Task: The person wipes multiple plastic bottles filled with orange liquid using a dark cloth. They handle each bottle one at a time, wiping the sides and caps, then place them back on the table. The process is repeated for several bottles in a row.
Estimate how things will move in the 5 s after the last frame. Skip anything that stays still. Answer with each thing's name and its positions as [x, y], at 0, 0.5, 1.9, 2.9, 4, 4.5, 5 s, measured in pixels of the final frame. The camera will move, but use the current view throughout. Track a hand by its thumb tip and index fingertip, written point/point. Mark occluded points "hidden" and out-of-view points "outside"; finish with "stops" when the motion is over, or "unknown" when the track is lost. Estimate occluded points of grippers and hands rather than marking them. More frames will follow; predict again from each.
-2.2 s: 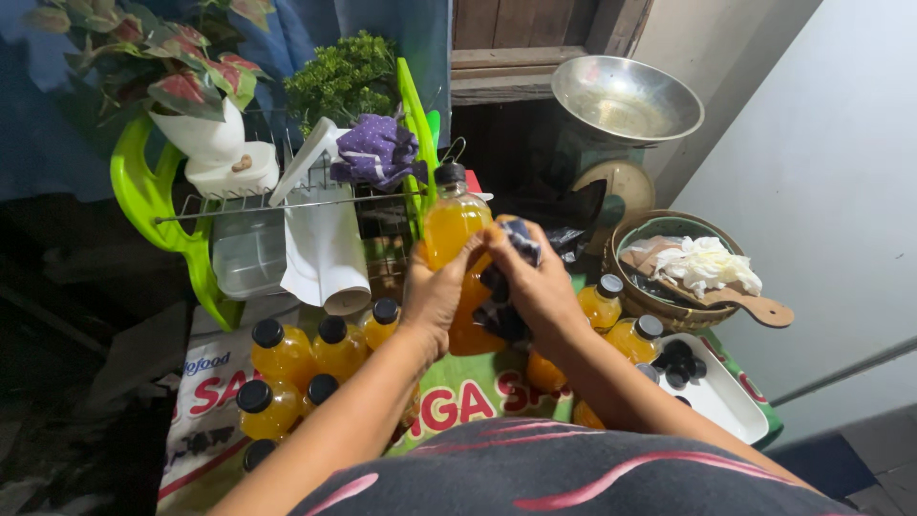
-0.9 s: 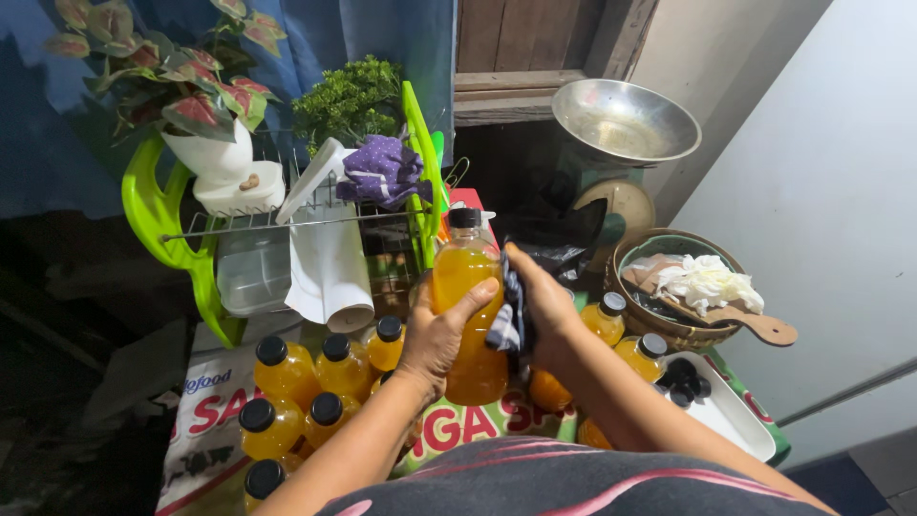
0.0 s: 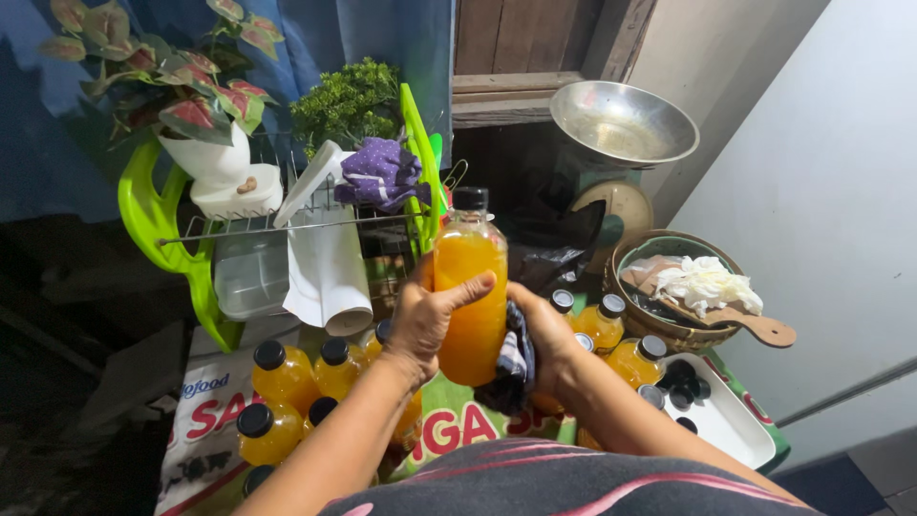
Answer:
dark checked cloth: [512, 365] [494, 387] [524, 308] [431, 421] [515, 349] [555, 346] [583, 394]
orange juice bottle with black cap: [470, 294] [474, 276] [476, 333] [410, 500] [405, 483] [348, 464] [348, 464]
labelled orange juice bottle with black cap: [566, 370] [566, 370] [566, 370] [566, 370] [566, 370] [566, 370] [707, 405]
left hand: [489, 279]/[478, 251] [505, 280]/[475, 234] [497, 343]/[481, 296] [374, 422]/[387, 392] [428, 380]/[431, 363] [528, 379]/[523, 362] [539, 402]/[530, 388]
right hand: [500, 280]/[470, 299] [495, 303]/[455, 318] [516, 239]/[504, 245] [413, 448]/[413, 403] [493, 359]/[508, 322] [563, 355]/[554, 329] [554, 353]/[537, 326]

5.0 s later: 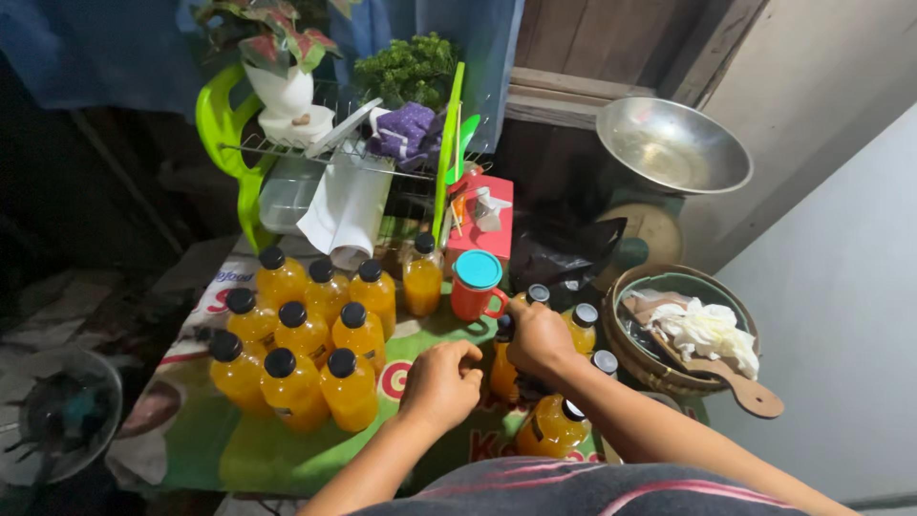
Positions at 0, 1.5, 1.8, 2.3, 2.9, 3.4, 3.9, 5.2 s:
dark checked cloth: [530, 384] [490, 287] [491, 354] [494, 304] [490, 353] [483, 337] [488, 332] [492, 354]
labelled orange juice bottle with black cap: [507, 365] [450, 292] [457, 284] [452, 282] [461, 267] [449, 271] [454, 266] [484, 245]
left hand: [476, 372]/[473, 358] [455, 222]/[470, 226] [463, 217]/[476, 220] [470, 224]/[476, 223] [486, 232]/[484, 212] [486, 254]/[460, 227] [489, 254]/[470, 215] [505, 260]/[488, 196]
right hand: [515, 338]/[508, 309] [493, 218]/[473, 228] [484, 272]/[458, 292] [509, 231]/[486, 247] [494, 276]/[465, 287] [499, 253]/[473, 275] [496, 257]/[468, 266] [513, 275]/[482, 279]

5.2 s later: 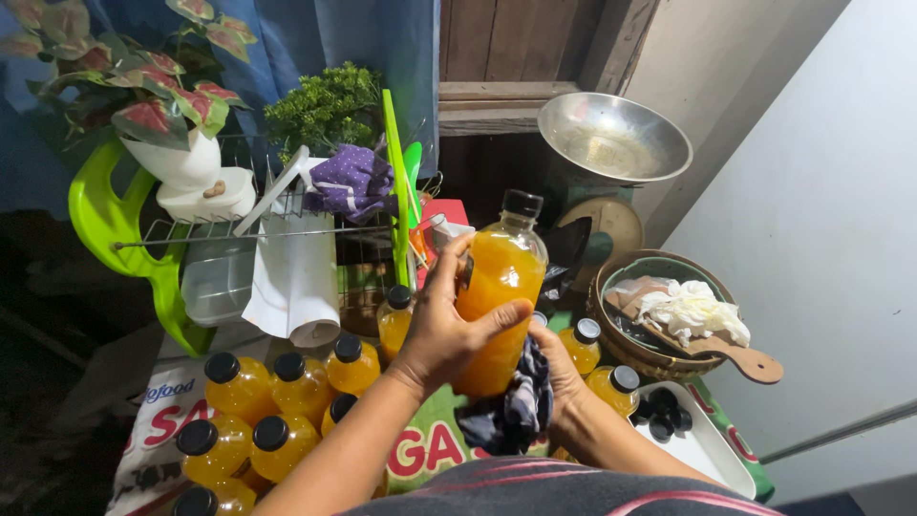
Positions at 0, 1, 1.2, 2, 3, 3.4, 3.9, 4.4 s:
dark checked cloth: [513, 406] [503, 367] [500, 384] [518, 352] [493, 405] [503, 347] [503, 360] [528, 368]
labelled orange juice bottle with black cap: [497, 298] [459, 329] [458, 333] [469, 346] [458, 294] [458, 300] [462, 310] [478, 351]
left hand: [524, 310]/[481, 238] [494, 302]/[463, 268] [491, 307]/[453, 277] [495, 316]/[476, 286] [494, 283]/[448, 251] [496, 287]/[466, 264] [497, 297]/[465, 272] [458, 351]/[462, 299]
right hand: [514, 313]/[480, 324] [499, 280]/[466, 305] [491, 295]/[461, 315] [507, 269]/[478, 292] [477, 320]/[454, 346] [507, 251]/[474, 274] [502, 273]/[474, 292] [468, 312]/[485, 291]

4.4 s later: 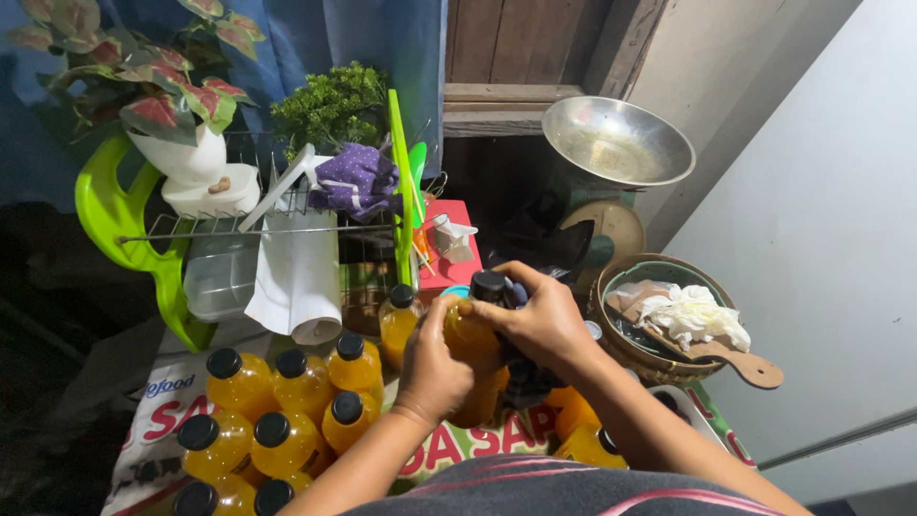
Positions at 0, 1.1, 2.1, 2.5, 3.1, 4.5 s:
dark checked cloth: [527, 365] [451, 398] [502, 424] [495, 428] [504, 436] [550, 377]
labelled orange juice bottle with black cap: [477, 348] [403, 383] [416, 375] [403, 375] [409, 374] hidden
orange juice bottle with black cap: [525, 339] [525, 339] [525, 339] [525, 339] [525, 339] [513, 366]
left hand: [457, 347]/[462, 296] [352, 410]/[356, 399] [441, 342]/[417, 326] [408, 345]/[423, 339] [416, 343]/[414, 332] [464, 368]/[459, 339]
right hand: [468, 309]/[485, 288] [396, 371]/[409, 333] [450, 395]/[464, 366] [439, 396]/[453, 370] [445, 402]/[458, 377] [516, 338]/[524, 317]

